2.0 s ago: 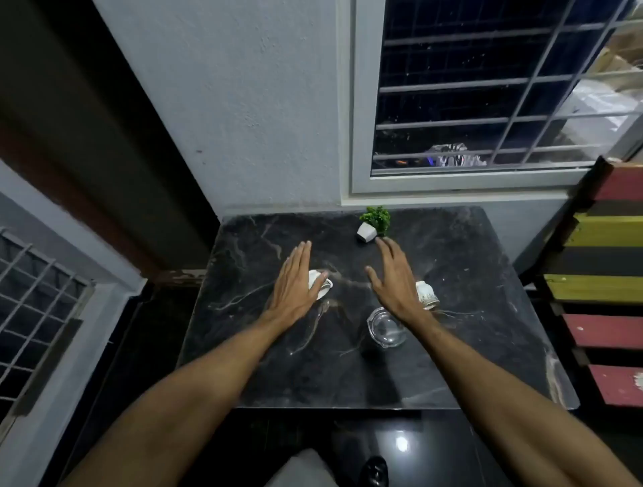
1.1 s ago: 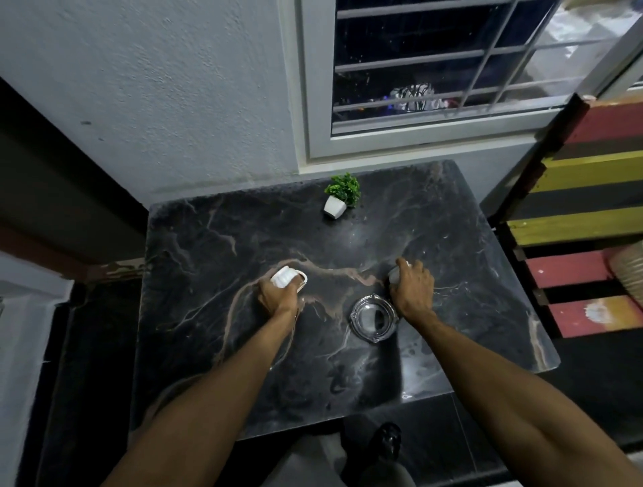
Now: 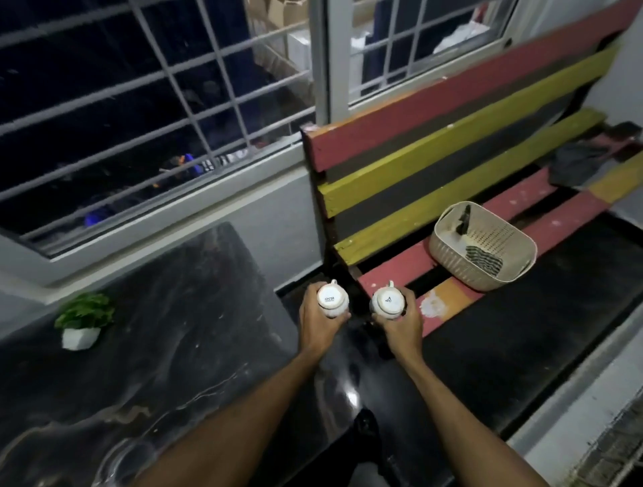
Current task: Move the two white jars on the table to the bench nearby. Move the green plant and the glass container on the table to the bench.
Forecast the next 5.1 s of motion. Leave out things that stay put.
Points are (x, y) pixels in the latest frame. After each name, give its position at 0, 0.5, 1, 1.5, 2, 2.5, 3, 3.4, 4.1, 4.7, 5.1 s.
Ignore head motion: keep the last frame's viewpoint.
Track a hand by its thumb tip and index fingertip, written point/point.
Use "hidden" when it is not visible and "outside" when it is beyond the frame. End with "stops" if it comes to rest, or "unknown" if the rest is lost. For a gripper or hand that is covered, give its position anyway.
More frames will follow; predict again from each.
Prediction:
white ceramic jar with handle: (333, 298) (376, 278) stops
white ceramic jar with handle: (389, 301) (412, 269) (404, 266) stops
small green plant in white pot: (84, 320) (84, 320) (84, 320) (84, 320) (84, 320) (84, 320) (84, 320) (80, 321) (106, 334) (353, 290) (407, 308)
round clear glass container: (126, 466) (126, 466) (126, 466) (126, 466) (126, 466) (126, 466) (126, 466) (123, 458) (138, 421) (401, 327) (453, 305)
left hand: (350, 315)/(330, 290) (391, 287)/(370, 275) (385, 287)/(369, 273) (385, 298)/(358, 272) (275, 321)/(263, 299) (43, 460)/(31, 437) (57, 407)/(46, 390) (81, 346)/(50, 336) (110, 364)/(93, 350) (369, 317)/(350, 304) (423, 316)/(401, 306)
right hand: (372, 316)/(390, 292) (403, 282)/(410, 264) (396, 273)/(404, 259) (407, 285)/(421, 264) (301, 304)/(302, 283) (123, 451)/(127, 424) (128, 474)/(136, 449) (147, 456)/(138, 443) (163, 430)/(155, 414) (423, 331)/(420, 324) (467, 312)/(468, 309)

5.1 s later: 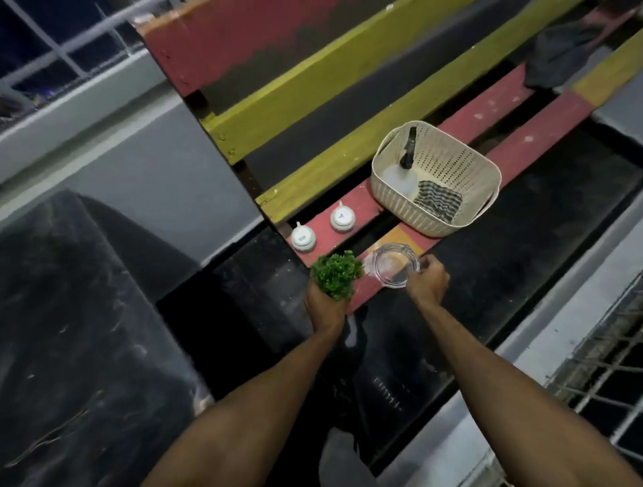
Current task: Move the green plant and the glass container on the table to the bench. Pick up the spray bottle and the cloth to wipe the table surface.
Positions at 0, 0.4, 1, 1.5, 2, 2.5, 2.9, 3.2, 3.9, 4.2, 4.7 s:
round clear glass container: (394, 265) (384, 260) stops
white spray bottle with black nozzle: (403, 169) (403, 169) (403, 169) (403, 169) (403, 169) (403, 169) (409, 161) (414, 134) (52, 232) outside outside
black-and-white checkered cloth: (438, 200) (438, 200) (438, 200) (438, 200) (438, 200) (433, 194) (437, 194) (442, 168) (229, 173) outside outside
left hand: (352, 286)/(330, 273) (358, 281)/(342, 272) (358, 292)/(332, 278) (328, 300)/(323, 265) (410, 186)/(390, 159) (430, 170)/(409, 147) (417, 160)/(410, 160) (422, 130)/(411, 132) (31, 171)/(57, 185) outside outside
right hand: (411, 272)/(412, 269) (401, 269)/(399, 260) (394, 264)/(405, 259) (394, 282)/(405, 266) (446, 206)/(456, 192) (436, 198)/(442, 187) (433, 196)/(431, 194) (448, 179)/(444, 178) (235, 191)/(239, 169) outside outside

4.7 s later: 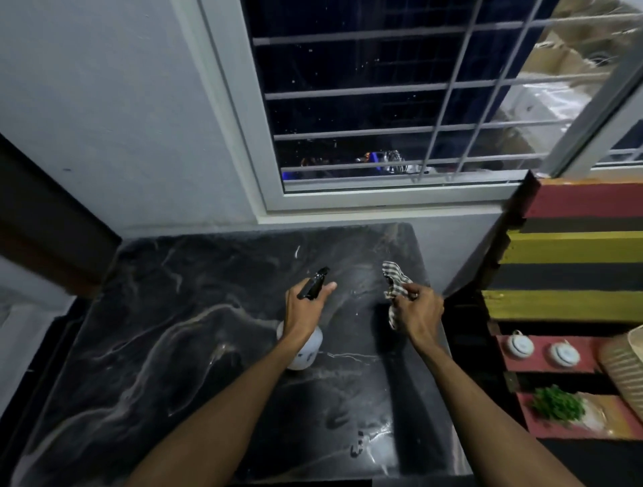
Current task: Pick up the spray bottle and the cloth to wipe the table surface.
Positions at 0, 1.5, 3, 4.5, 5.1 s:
white spray bottle with black nozzle: (304, 321) (199, 289) (83, 308) (239, 285) (302, 269)
black-and-white checkered cloth: (396, 286) (280, 251) (119, 245) (333, 231) (355, 230)
left hand: (331, 285)/(319, 299) (213, 253)/(204, 268) (81, 263)/(80, 273) (263, 247)/(253, 260) (329, 236)/(320, 247)
right hand: (399, 298)/(395, 291) (267, 269)/(269, 249) (115, 261)/(114, 246) (325, 252)/(324, 232) (360, 254)/(350, 233)

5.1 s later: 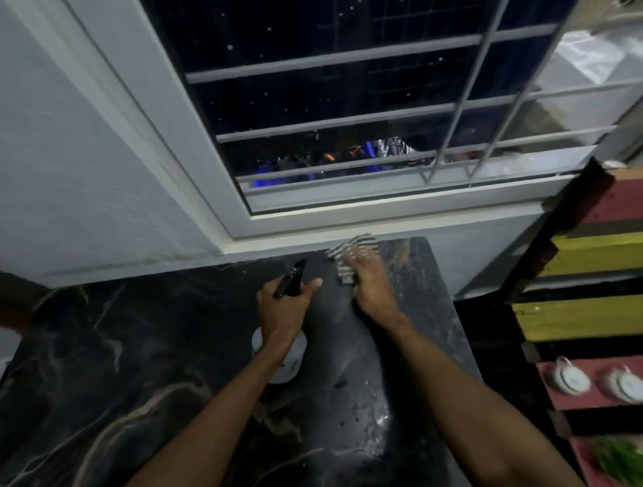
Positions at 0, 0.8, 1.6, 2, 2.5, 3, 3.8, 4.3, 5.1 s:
white spray bottle with black nozzle: (283, 326) (251, 325) (61, 376) outside outside outside (242, 455) outside outside
black-and-white checkered cloth: (353, 255) (344, 252) (145, 296) (81, 302) (13, 348) (127, 373) (366, 309) (149, 363) outside
left hand: (317, 280)/(305, 298) (283, 277)/(271, 294) (92, 315)/(86, 330) outside outside (53, 427)/(29, 463) (276, 378)/(258, 415) (81, 423)/(69, 448) outside
right hand: (361, 287)/(346, 258) (334, 279)/(329, 253) (142, 324)/(133, 301) (76, 335)/(77, 310) (21, 377)/(11, 359) (152, 400)/(126, 380) (366, 349)/(353, 312) (144, 390)/(129, 374) outside

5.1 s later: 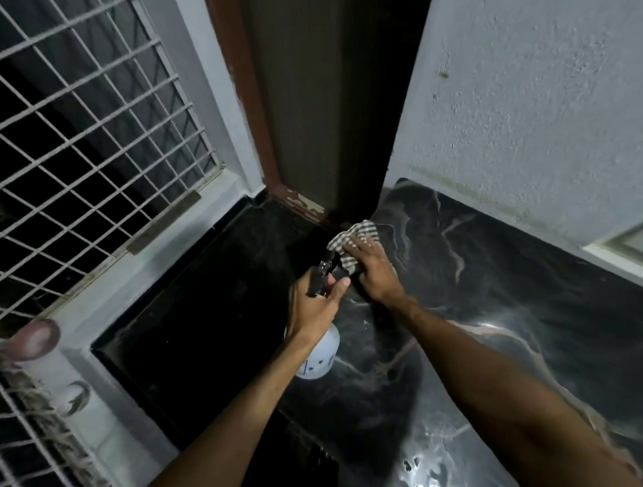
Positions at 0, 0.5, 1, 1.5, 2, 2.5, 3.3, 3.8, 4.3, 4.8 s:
white spray bottle with black nozzle: (316, 323) (422, 391) outside outside outside outside outside outside (365, 470) (279, 456)
black-and-white checkered cloth: (355, 244) (483, 341) outside outside outside outside outside (610, 430) (494, 373) (342, 330)
left hand: (345, 278)/(331, 290) (473, 352)/(450, 368) outside outside outside outside outside (633, 455)/(606, 469) (407, 401)/(388, 436) (318, 384)/(302, 411)
right hand: (357, 269)/(344, 246) (505, 390)/(473, 346) outside outside outside outside/(629, 338) outside (608, 474)/(580, 424) (473, 404)/(461, 366) (356, 368)/(335, 337)

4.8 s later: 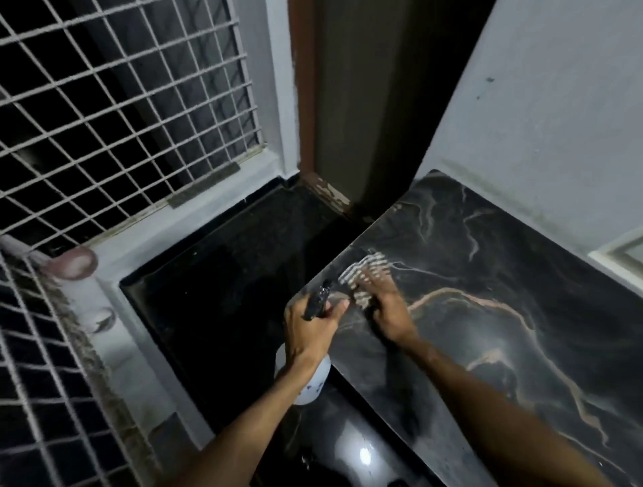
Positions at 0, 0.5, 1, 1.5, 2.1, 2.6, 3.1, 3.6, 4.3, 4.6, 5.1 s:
white spray bottle with black nozzle: (306, 346) (300, 361) (338, 357) (365, 339) (354, 433) (369, 475) outside outside (417, 425) (349, 363) (304, 326)
black-and-white checkered cloth: (366, 275) (323, 287) (372, 238) (380, 254) (359, 346) (443, 375) (570, 464) outside (492, 362) (449, 330) (358, 291)
left hand: (346, 300)/(329, 317) (320, 304)/(313, 319) (352, 295)/(344, 301) (381, 281)/(374, 299) (366, 359)/(366, 378) (399, 410)/(387, 436) (503, 477)/outside outside (461, 381)/(446, 400) (390, 323)/(371, 341) (344, 288)/(330, 298)
right hand: (373, 306)/(357, 281) (324, 313)/(307, 306) (370, 251)/(360, 239) (391, 271)/(374, 258) (357, 374)/(337, 360) (446, 430)/(422, 373) outside/(549, 460) outside/(612, 476) (477, 397)/(473, 355) (435, 370)/(435, 324) (363, 328)/(344, 294)

